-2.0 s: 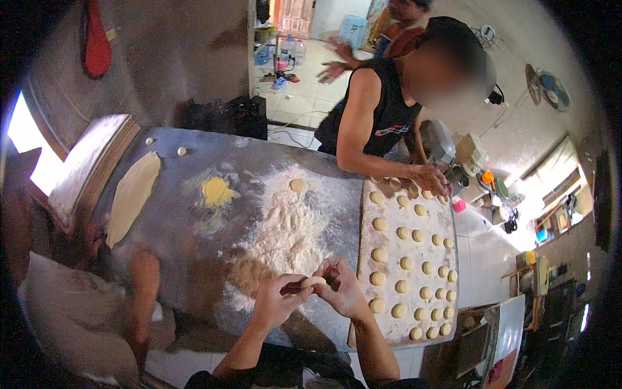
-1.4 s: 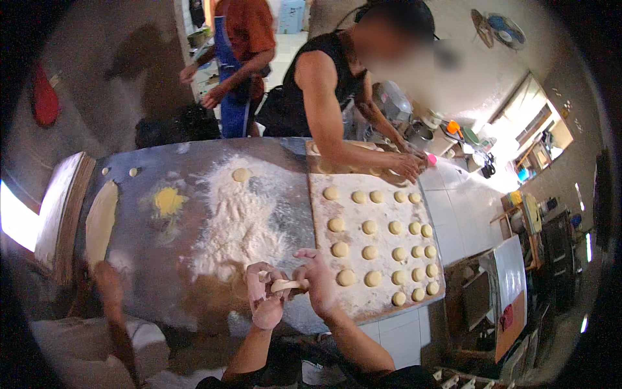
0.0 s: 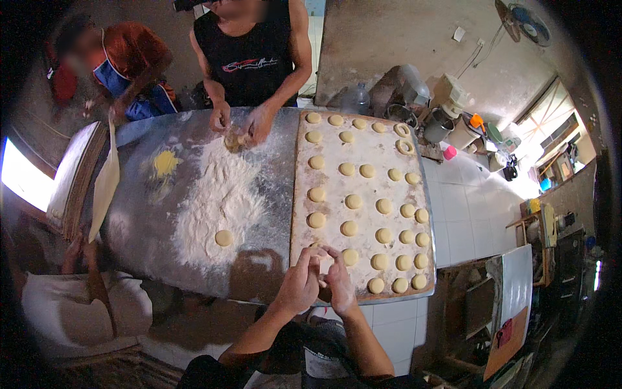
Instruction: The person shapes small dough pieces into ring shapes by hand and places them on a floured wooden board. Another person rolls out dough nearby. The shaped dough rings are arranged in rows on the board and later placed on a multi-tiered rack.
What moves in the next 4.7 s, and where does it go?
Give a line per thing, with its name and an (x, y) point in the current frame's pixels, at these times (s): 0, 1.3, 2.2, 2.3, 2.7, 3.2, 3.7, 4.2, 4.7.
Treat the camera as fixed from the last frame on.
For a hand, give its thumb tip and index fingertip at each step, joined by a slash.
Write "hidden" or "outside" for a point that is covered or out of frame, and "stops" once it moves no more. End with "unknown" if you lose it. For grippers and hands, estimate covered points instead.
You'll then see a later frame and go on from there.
dough piece: (322, 275) (306, 291) stops
dough piece: hidden (323, 255) (217, 233) (216, 233) (214, 233) (210, 232) stops
dough piece: (349, 257) (353, 261) (236, 216) (230, 216) (210, 228) (213, 239) (277, 255) (308, 259) (326, 258)
left hand: (315, 258)/(319, 255) (322, 253)/(315, 242) (215, 228)/(214, 213) (218, 226)/(215, 212) (214, 235)/(212, 225) (216, 235)/(207, 217) (267, 242)/(269, 234) (302, 239)/(307, 230) (315, 239)/(318, 225)
right hand: (332, 262)/(327, 248) (356, 263)/(364, 256) (242, 216)/(245, 205) (236, 220)/(241, 210) (223, 232)/(224, 206) (237, 225)/(233, 206) (277, 238)/(283, 214) (306, 247)/(314, 231) (342, 242)/(335, 227)

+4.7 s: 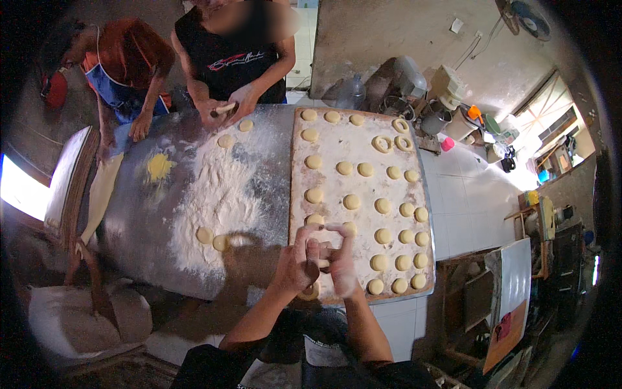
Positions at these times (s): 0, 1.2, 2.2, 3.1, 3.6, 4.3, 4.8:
dough piece: (324, 263) (310, 251) stops
dough piece: (314, 222) (314, 222) (205, 220) (211, 219) stops
dough piece: (349, 229) (349, 229) (240, 214) (224, 222) (274, 252) (331, 262) (325, 250)
left hand: (313, 241)/(315, 227) (305, 259)/(298, 223) (220, 217)/(212, 208) (222, 226)/(211, 212) (254, 232)/(255, 217) (314, 245)/(313, 239) (316, 233)/(319, 229)
right hand: (340, 245)/(333, 229) (310, 252)/(330, 229) (246, 215)/(244, 207) (232, 223)/(231, 194) (288, 226)/(275, 207) (340, 243)/(324, 226) (324, 240)/(321, 220)

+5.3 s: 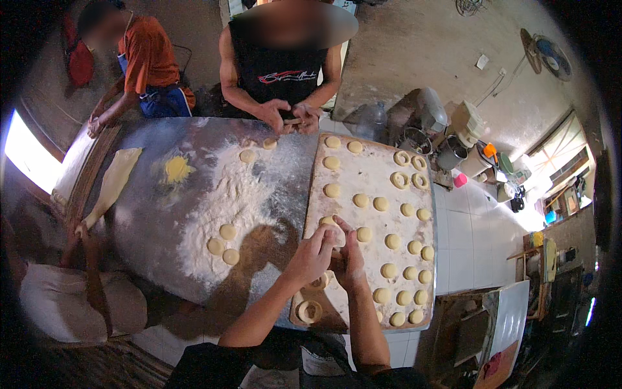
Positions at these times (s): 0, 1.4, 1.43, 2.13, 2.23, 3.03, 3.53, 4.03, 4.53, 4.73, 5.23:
dough piece: (335, 251) (317, 248) stops
dough piece: (328, 223) (219, 210) (219, 210) hidden hidden (226, 210) stops
dough piece: (363, 234) (256, 211) (257, 210) (232, 216) (230, 219) (299, 245) (332, 242) (335, 222) (325, 220) stops
left hand: (329, 233)/(331, 231) (232, 210)/(226, 201) (231, 210)/(224, 201) (234, 222)/(229, 206) (236, 222)/(230, 206) (283, 224)/(283, 219) (318, 223)/(321, 220) (334, 205)/(331, 196) (320, 215)/(306, 189) (316, 224)/(311, 190) (317, 222)/(312, 187)
right hand: (357, 231)/(336, 223) (253, 220)/(256, 209) (253, 219)/(256, 208) (236, 223)/(237, 198) (243, 223)/(239, 202) (328, 224)/(315, 205) (342, 216)/(340, 204) (342, 206)/(336, 194) (325, 219)/(348, 195) (322, 218)/(342, 195) (333, 226)/(350, 205)

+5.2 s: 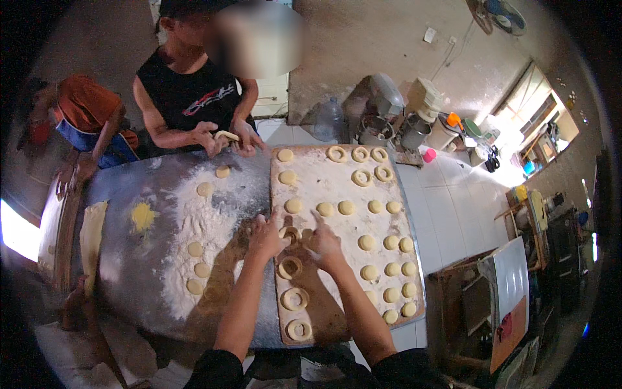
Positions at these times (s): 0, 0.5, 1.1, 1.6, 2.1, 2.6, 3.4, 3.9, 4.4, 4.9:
dough piece: (369, 272) (369, 275) (226, 268) hidden hidden hidden (221, 273) stops
dough piece: hidden (364, 321) (240, 257) (213, 250) (205, 263) (245, 282) (336, 313) (342, 321) (327, 323) hidden
left hand: (286, 240)/(273, 207) (374, 277)/(365, 269) (234, 274)/(232, 264) (220, 253)/(220, 250) (202, 261)/(189, 249) (233, 268)/(239, 265) (317, 288)/(318, 281) (346, 307)/(341, 296) (320, 322)/(311, 294) (367, 301)/(362, 288)
right hand: (303, 241)/(315, 216) (365, 322)/(375, 323) (240, 260)/(240, 249) (225, 255)/(225, 236) (206, 267)/(205, 242) (253, 263)/(250, 240) (336, 293)/(343, 272) (351, 305)/(346, 284) (332, 322)/(346, 295) (392, 316)/(400, 311)

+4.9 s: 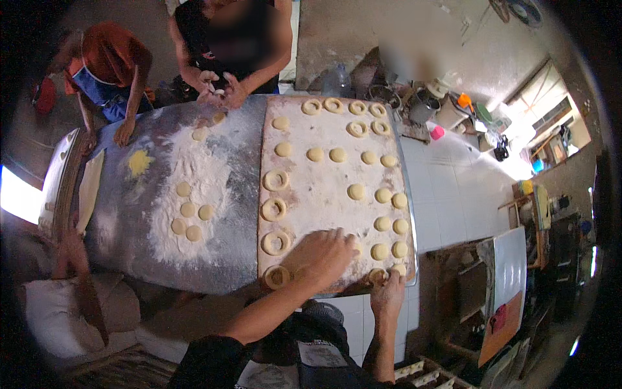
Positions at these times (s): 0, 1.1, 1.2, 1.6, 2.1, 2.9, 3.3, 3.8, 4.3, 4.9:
dough piece: (353, 249) (211, 237) stops
dough piece: (377, 276) (191, 191) (185, 194) (176, 207) (191, 199) (254, 232) (296, 246) (317, 242) (307, 246) (310, 245)
left hand: (353, 255)/(349, 240) (196, 195)/(199, 194) (192, 199)/(193, 194) (184, 216)/(184, 202) (189, 205)/(183, 187) (248, 216)/(253, 207) (286, 229)/(291, 223) (306, 228)/(310, 214) (298, 221)/(284, 198) (305, 246)/(301, 212)
right hand: (380, 277)/(389, 273) (199, 196)/(206, 175) (198, 200)/(200, 172) (193, 214)/(191, 182) (200, 205)/(201, 182) (258, 216)/(260, 190) (287, 234)/(296, 209) (326, 234)/(322, 209) (323, 231)/(349, 211) (313, 247)/(331, 217)

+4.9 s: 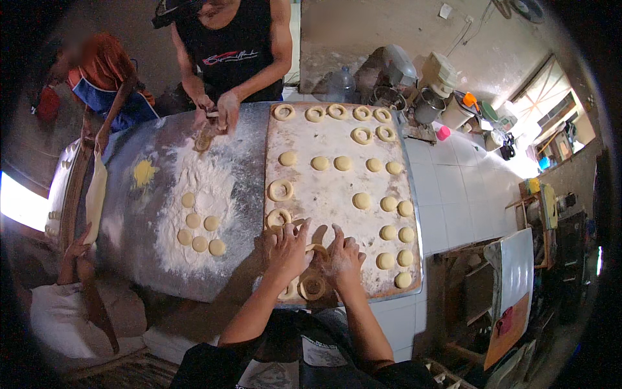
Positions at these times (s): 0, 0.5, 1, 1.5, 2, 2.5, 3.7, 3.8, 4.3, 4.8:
dough piece: (385, 261) (385, 257) (220, 223) (168, 223) (171, 220) stops
dough piece: (402, 280) (403, 280) (262, 217) (214, 201) (184, 216) (192, 231) (330, 229) (320, 229) (317, 223) (313, 223)
left hand: (311, 255)/(306, 222) (386, 264)/(381, 253) (225, 227)/(222, 217) (194, 215)/(186, 204) (183, 223)/(183, 212) (187, 223)/(184, 209) (312, 212)/(312, 202) (318, 212)/(317, 204) (311, 220)/(295, 193) (212, 261)/(210, 253)
right hand: (319, 256)/(337, 226) (406, 281)/(416, 281) (267, 221)/(270, 213) (213, 206)/(215, 196) (191, 223)/(191, 196) (205, 215)/(202, 196) (344, 206)/(339, 192) (321, 220)/(318, 200) (321, 219)/(341, 191) (223, 244)/(229, 230)

